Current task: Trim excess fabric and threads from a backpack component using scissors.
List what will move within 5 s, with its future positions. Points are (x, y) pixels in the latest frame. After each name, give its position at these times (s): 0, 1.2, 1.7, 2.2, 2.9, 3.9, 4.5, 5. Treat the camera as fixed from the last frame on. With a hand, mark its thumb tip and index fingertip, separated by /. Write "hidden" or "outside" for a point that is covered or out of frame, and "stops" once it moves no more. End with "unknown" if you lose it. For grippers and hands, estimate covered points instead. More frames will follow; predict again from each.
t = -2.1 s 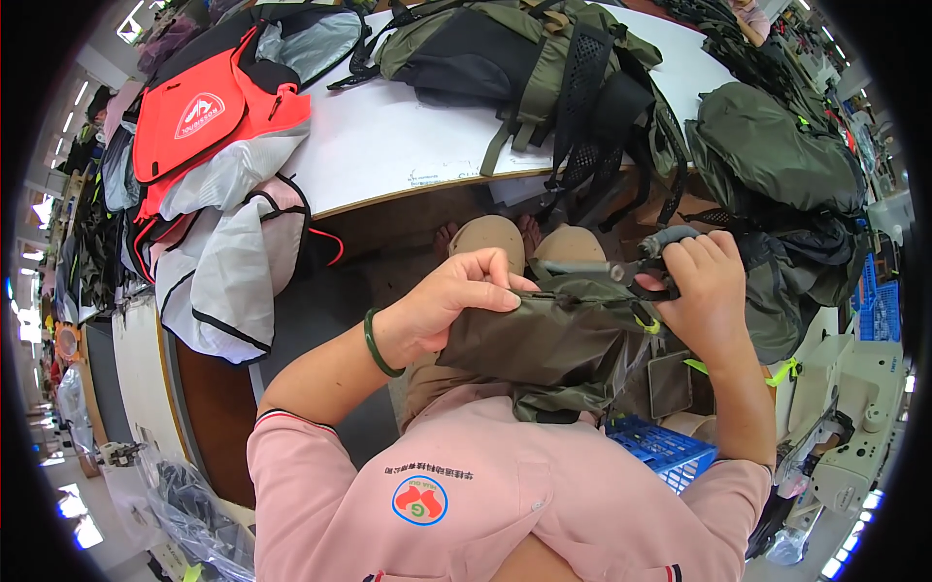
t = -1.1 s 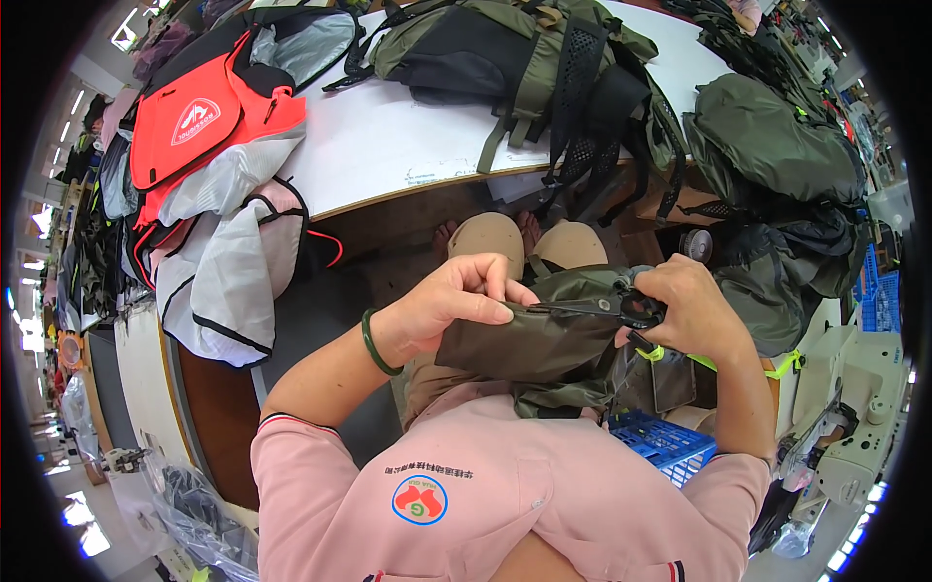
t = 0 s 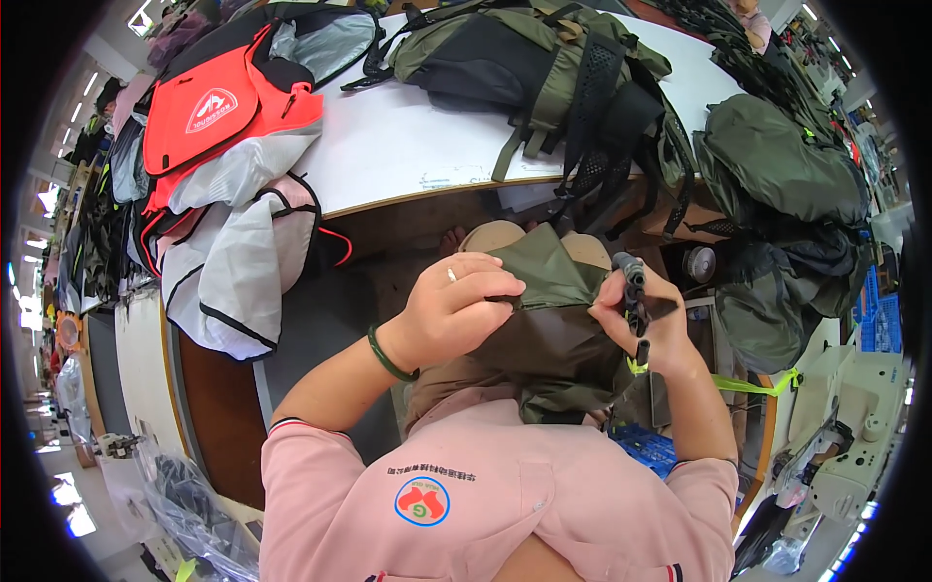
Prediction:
scissors with wrapped handles: (635, 298) (617, 310) (616, 281) (619, 280) (631, 288) (836, 507) (830, 418) (779, 280)
olive and black backpack piece: (553, 323) (560, 341) (553, 346) (550, 351) (565, 344) (712, 402) hidden hidden
olive and black backpack piece: (521, 70) (521, 70) (521, 70) (521, 70) (521, 70) (521, 70) (530, 50) (413, 26)
left hand: (505, 304)/(500, 312) (519, 321)/(515, 316) (528, 294)/(540, 300) (541, 288)/(547, 294) (534, 280)/(543, 289) (503, 86)/(479, 46) (493, 65)/(468, 52) (347, 80)/(316, 24)
right hand: (594, 316)/(612, 301) (595, 340)/(618, 305) (584, 324)/(599, 303) (571, 301)/(594, 275) (660, 289)/(679, 263) (809, 504)/(832, 479) (789, 538)/(792, 533) (736, 283)/(734, 266)

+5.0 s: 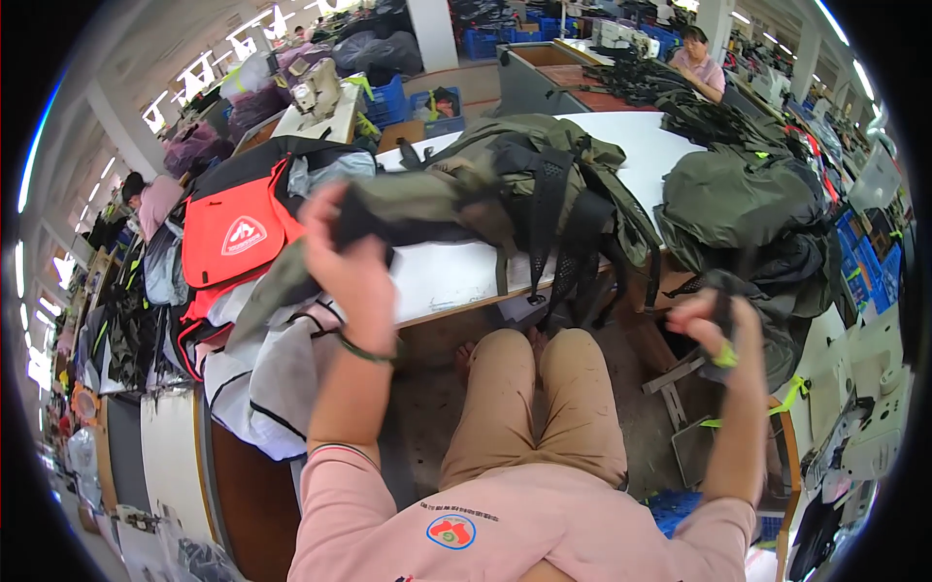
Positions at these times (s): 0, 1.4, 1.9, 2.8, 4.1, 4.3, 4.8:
scissors with wrapped handles: (725, 310) (681, 275) (649, 275) (651, 293) (644, 363) (644, 360) (626, 378)
olive and black backpack piece: (415, 207) (554, 328) (529, 356) (534, 382) (529, 405) (526, 409) (529, 414)
left hand: (370, 230)/(345, 187) (521, 183)/(545, 203) (536, 241)/(529, 230) (557, 348)/(558, 334) (554, 374)/(543, 362) (551, 383)/(541, 369) (559, 387)/(548, 372)
right hand: (685, 327)/(687, 315) (674, 309)/(657, 266) (611, 299)/(623, 286) (608, 323)/(626, 313) (616, 389)/(639, 361) (648, 394)/(668, 350) (644, 405)/(660, 367)

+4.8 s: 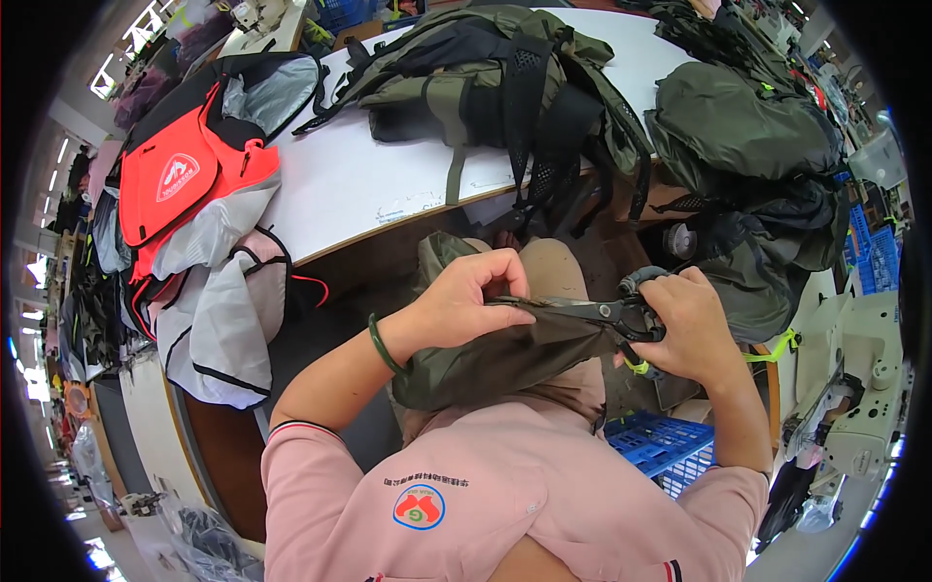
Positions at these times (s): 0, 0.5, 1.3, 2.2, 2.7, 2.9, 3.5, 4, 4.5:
scissors with wrapped handles: (609, 311) (605, 319) (643, 311) (598, 362) (608, 347) (625, 341) (647, 331) (650, 292) (596, 333)
olive and black backpack piece: (492, 349) (489, 347) (510, 304) (516, 307) (501, 327) (495, 332) (491, 333) (490, 330) (475, 323)
left hand: (527, 322)/(513, 303) (524, 323)/(509, 305) (490, 325)/(486, 329) (478, 353)/(481, 369) (498, 332)/(491, 321) (481, 304)/(478, 292) (449, 311)/(459, 306) (474, 362)/(480, 348) (460, 346)/(473, 350)
right hand: (629, 346)/(650, 303) (622, 352)/(645, 321) (638, 362)/(668, 317) (580, 386)/(597, 362) (590, 365)/(603, 345) (599, 359)/(617, 342) (623, 346)/(640, 333) (629, 302)/(646, 289) (604, 356)/(633, 319)

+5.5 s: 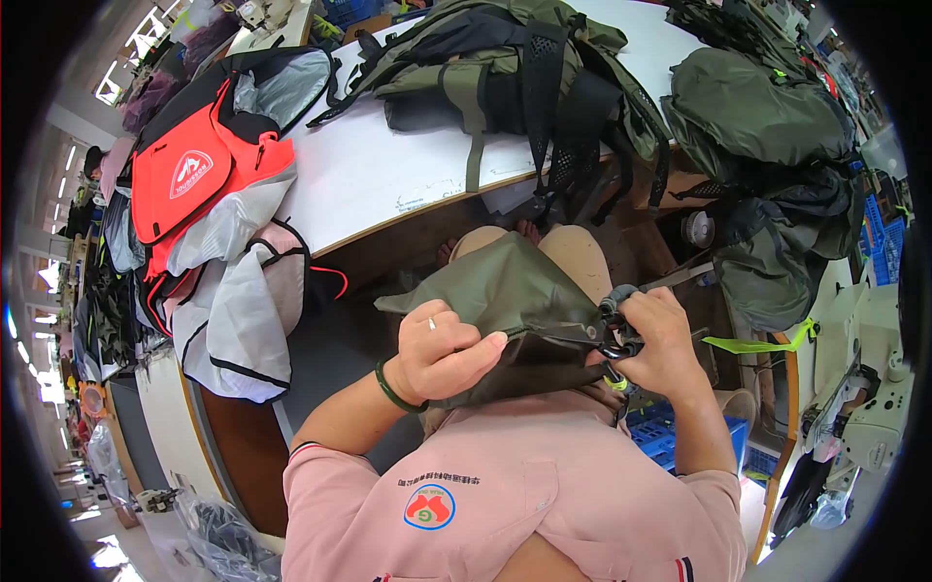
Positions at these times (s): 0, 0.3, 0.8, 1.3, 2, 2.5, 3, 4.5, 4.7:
scissors with wrapped handles: (599, 333) (599, 333) (602, 280) (628, 272) (607, 316) (599, 314) (599, 307) hidden hidden
olive and black backpack piece: (507, 313) (507, 313) (508, 361) (508, 349) (516, 342) (513, 343) (512, 345) (775, 473) (751, 529)
olive and black backpack piece: (492, 76) (492, 76) (492, 76) (492, 76) (492, 76) (492, 76) (492, 76) (492, 76) (501, 55)
left hand: (496, 335)/(503, 342) (497, 335)/(503, 342) (523, 327)/(523, 310) (507, 308)/(504, 291) (494, 324)/(485, 330) (497, 326)/(487, 331) (496, 327)/(490, 330) (490, 44)/(464, 3) (492, 76)/(481, 37)
right hand: (591, 359)/(620, 324) (599, 357)/(623, 324) (553, 327)/(567, 300) (582, 312)/(594, 291) (617, 332)/(643, 291) (619, 325)/(638, 287) (614, 334)/(637, 294) unknown

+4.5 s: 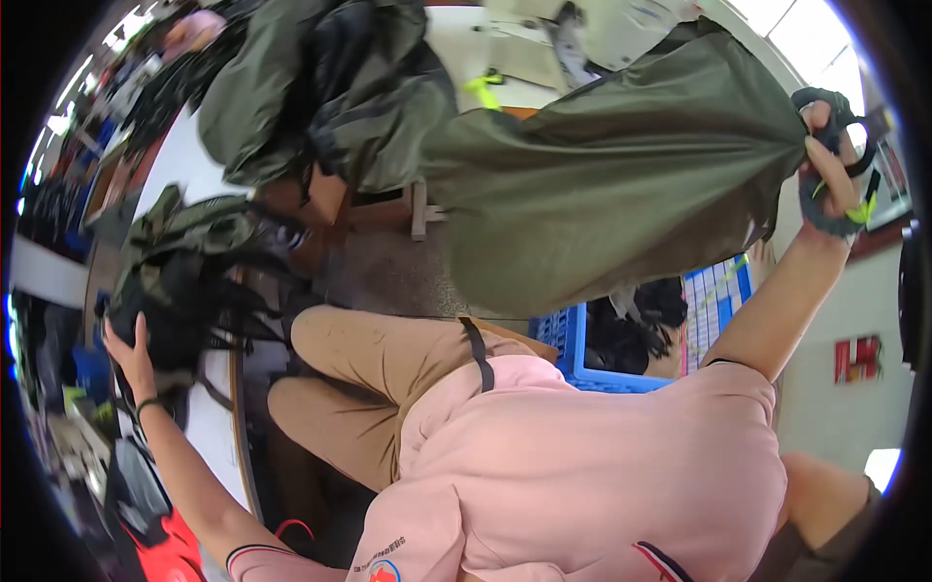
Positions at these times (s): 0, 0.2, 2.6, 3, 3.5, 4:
scissors with wrapped handles: (845, 153) (819, 166) hidden (224, 115) (440, 191) (373, 249)
olive and black backpack piece: (619, 175) (692, 206) hidden hidden hidden hidden
olive and black backpack piece: (175, 284) (165, 292) (119, 361) (341, 442) (373, 395) (384, 365)
left hand: (141, 319)/(108, 318) (167, 325)/(139, 315) unknown
right hand: (814, 140)/(803, 111) (814, 170)/(818, 151) unknown

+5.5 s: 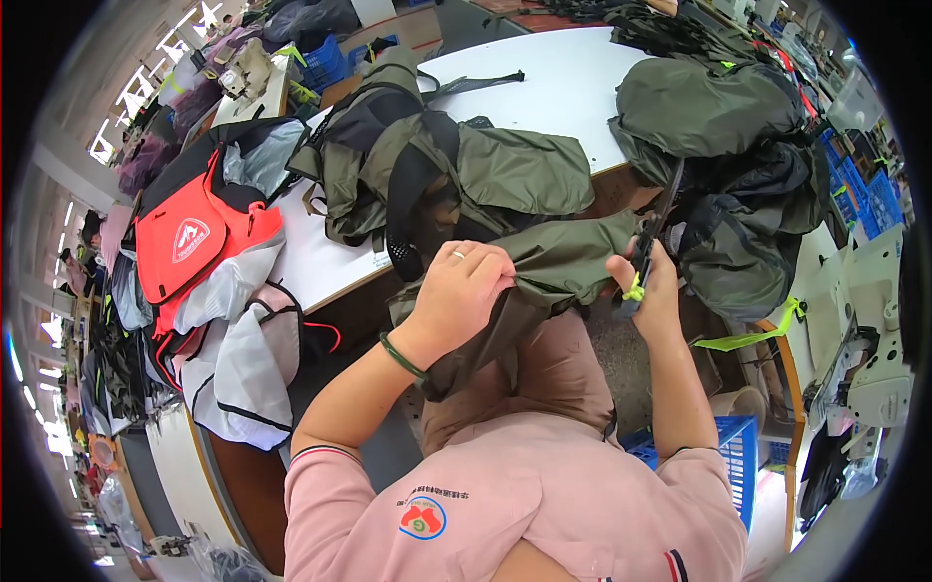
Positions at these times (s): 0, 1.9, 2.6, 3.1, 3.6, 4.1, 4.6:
scissors with wrapped handles: (644, 250) (631, 291) (598, 321) (626, 322) (584, 339) (653, 340) (637, 365)
olive and black backpack piece: (527, 284) (497, 331) (492, 328) (497, 320) (492, 325) (496, 329) (497, 330)
left hand: (509, 282)/(508, 275) (508, 350)/(500, 336) (508, 349)/(515, 345) (506, 352)/(513, 347) (509, 365)/(517, 363) (492, 356)/(502, 360) (492, 360)/(502, 364)
right hand: (607, 258)/(624, 260) (591, 319)/(608, 302) (570, 345)/(587, 320) (589, 349)/(606, 324) (577, 363)/(585, 329) (635, 392)/(657, 345) (659, 395)/(681, 351)

